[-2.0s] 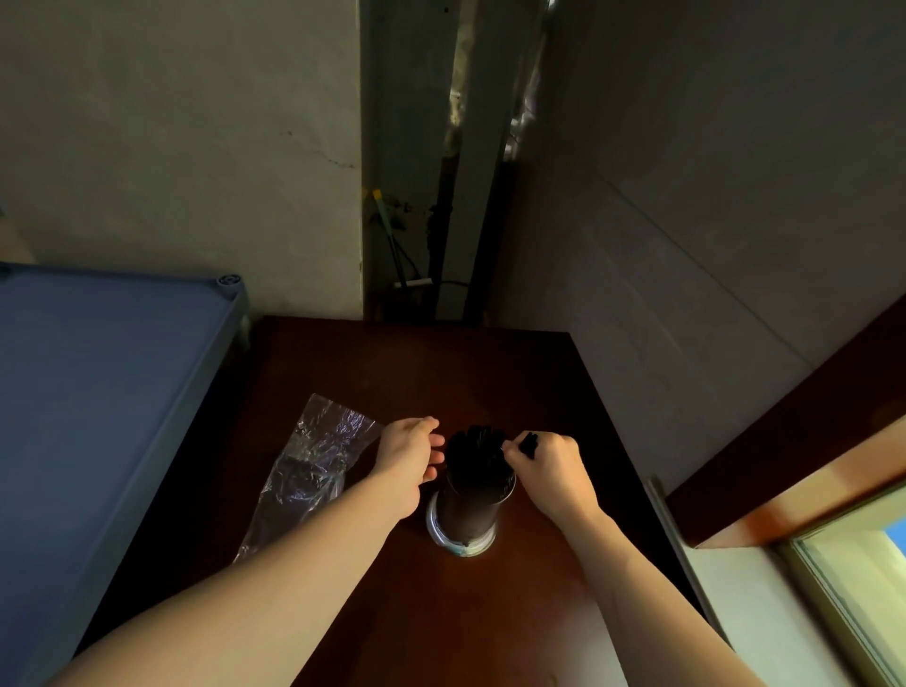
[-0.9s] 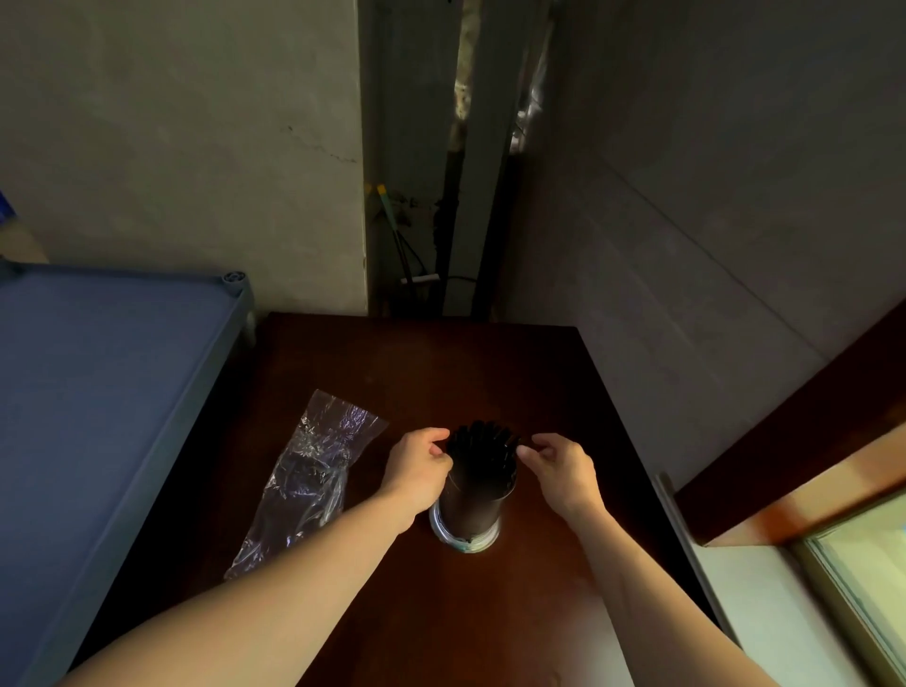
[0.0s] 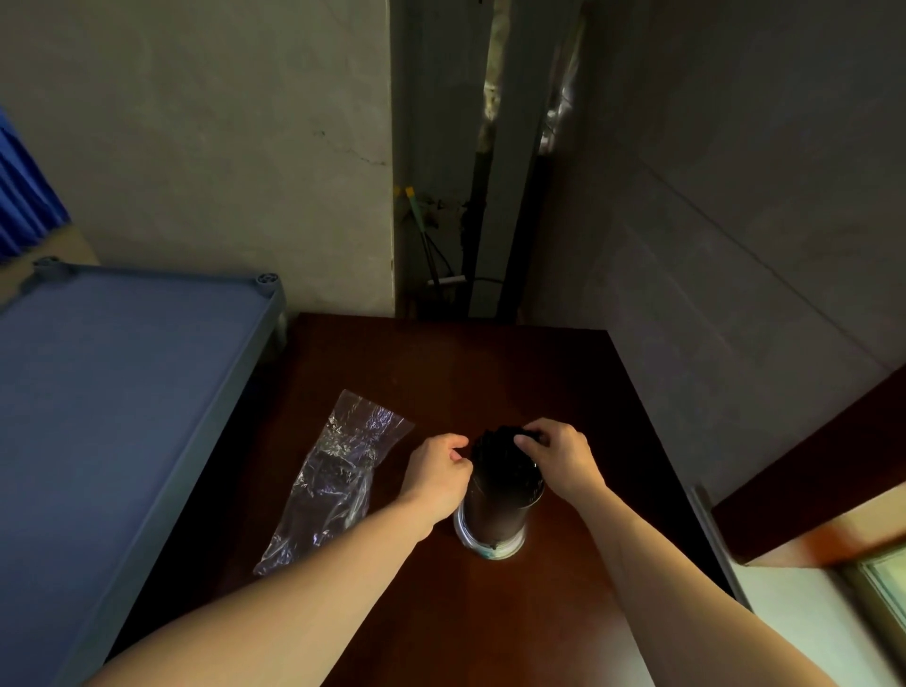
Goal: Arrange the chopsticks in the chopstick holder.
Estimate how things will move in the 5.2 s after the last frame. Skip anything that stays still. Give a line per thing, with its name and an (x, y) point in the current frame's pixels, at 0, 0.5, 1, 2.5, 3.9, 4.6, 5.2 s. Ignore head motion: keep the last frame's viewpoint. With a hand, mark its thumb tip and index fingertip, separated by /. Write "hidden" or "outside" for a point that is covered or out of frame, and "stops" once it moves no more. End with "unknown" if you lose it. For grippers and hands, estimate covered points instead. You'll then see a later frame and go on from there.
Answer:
bunch of black chopsticks: (505, 453) (512, 449) (544, 422) (507, 455) (509, 461) (505, 459) (499, 461)
left hand: (462, 460)/(465, 435) (477, 431)/(486, 404) (579, 404)/(575, 415) (462, 417)/(467, 410) (493, 469)/(501, 424) (500, 475)/(466, 419) (481, 478)/(491, 416)
right hand: (519, 435)/(521, 429) (546, 421)/(544, 424) (566, 366)/(569, 360) (567, 417)/(570, 440) (512, 441)/(521, 413) (540, 432)/(532, 434) (507, 418)/(501, 418)

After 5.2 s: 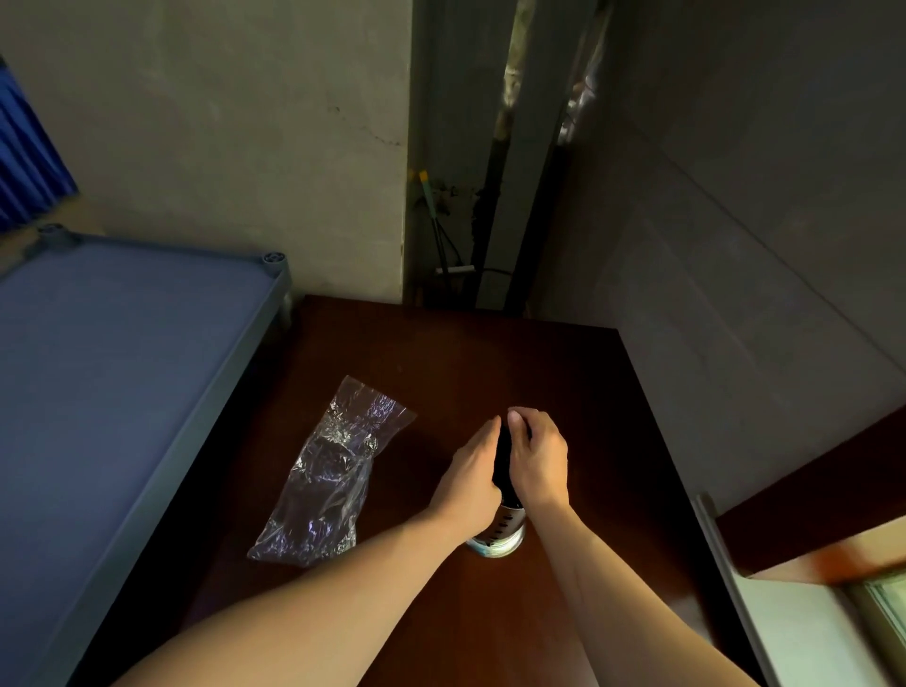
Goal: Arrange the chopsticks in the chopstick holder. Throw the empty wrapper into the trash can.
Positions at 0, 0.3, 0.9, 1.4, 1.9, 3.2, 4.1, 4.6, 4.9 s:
clear plastic wrapper: (331, 469) (331, 469) (331, 469) (337, 473) (338, 481) (352, 370) (334, 329) (316, 257) (312, 246)
left hand: (485, 473)/(498, 410) (485, 466)/(488, 401) (392, 441)/(389, 382) (293, 457)/(273, 438) (318, 434)/(316, 437) (281, 312)/(304, 297) (306, 220)/(295, 111) (282, 188)/(337, 208) (265, 175)/(326, 191)
right hand: (514, 412)/(508, 412) (509, 410)/(495, 419) (412, 410)/(405, 411) (380, 448)/(390, 449) (373, 447)/(377, 453) (417, 321)/(398, 308) (383, 281)/(376, 297) (370, 203)/(361, 227) (355, 214)/(351, 242)

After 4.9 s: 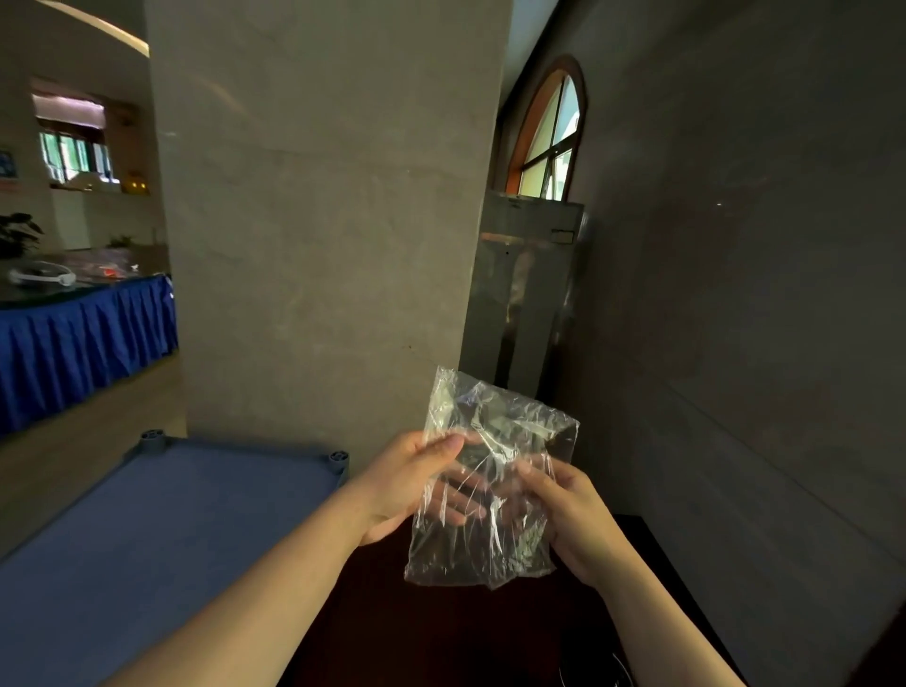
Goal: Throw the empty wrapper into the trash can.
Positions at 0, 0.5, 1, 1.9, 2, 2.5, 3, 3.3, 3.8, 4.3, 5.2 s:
clear plastic wrapper: (486, 482) (517, 470) (522, 455) (448, 460) (428, 457) (230, 579) hidden hidden hidden hidden outside
left hand: (464, 441)/(482, 442) (480, 446)/(504, 430) (464, 437)/(482, 447) (425, 464)/(421, 451) (400, 465)/(397, 463) (155, 618)/(164, 617) unknown
right hand: (516, 463)/(502, 476) (542, 446)/(537, 458) (582, 421)/(542, 412) (490, 451)/(503, 423) (476, 445)/(486, 422) (326, 484)/(313, 502) outside unknown

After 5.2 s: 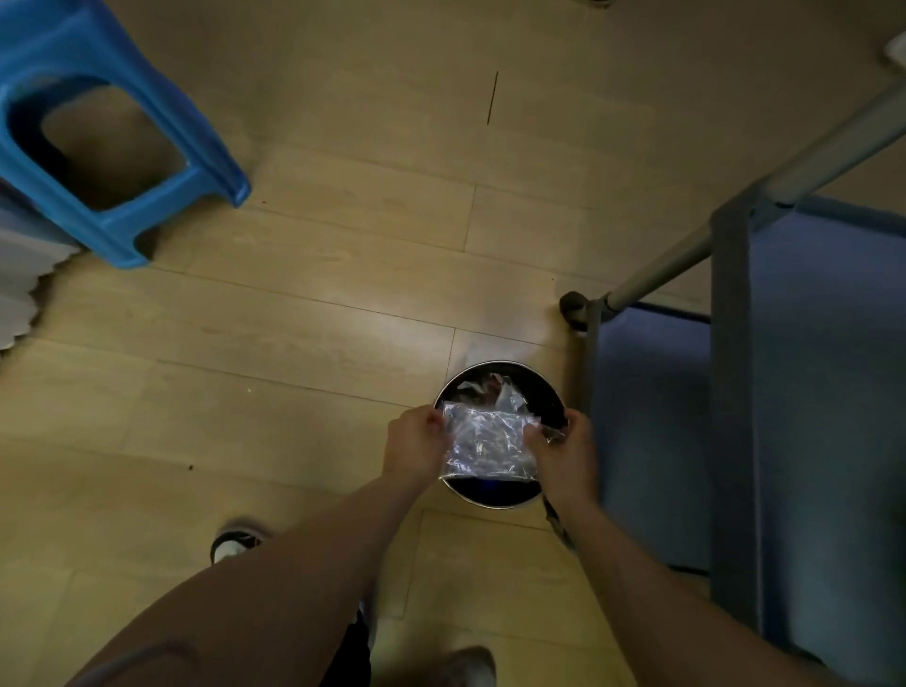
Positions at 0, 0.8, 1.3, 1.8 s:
left hand: (444, 433)/(448, 433) (451, 447)/(467, 420) (444, 474)/(467, 443) (485, 430)/(478, 379)
right hand: (526, 427)/(554, 412) (499, 470)/(489, 451) (502, 475)/(489, 435) (492, 437)/(502, 399)

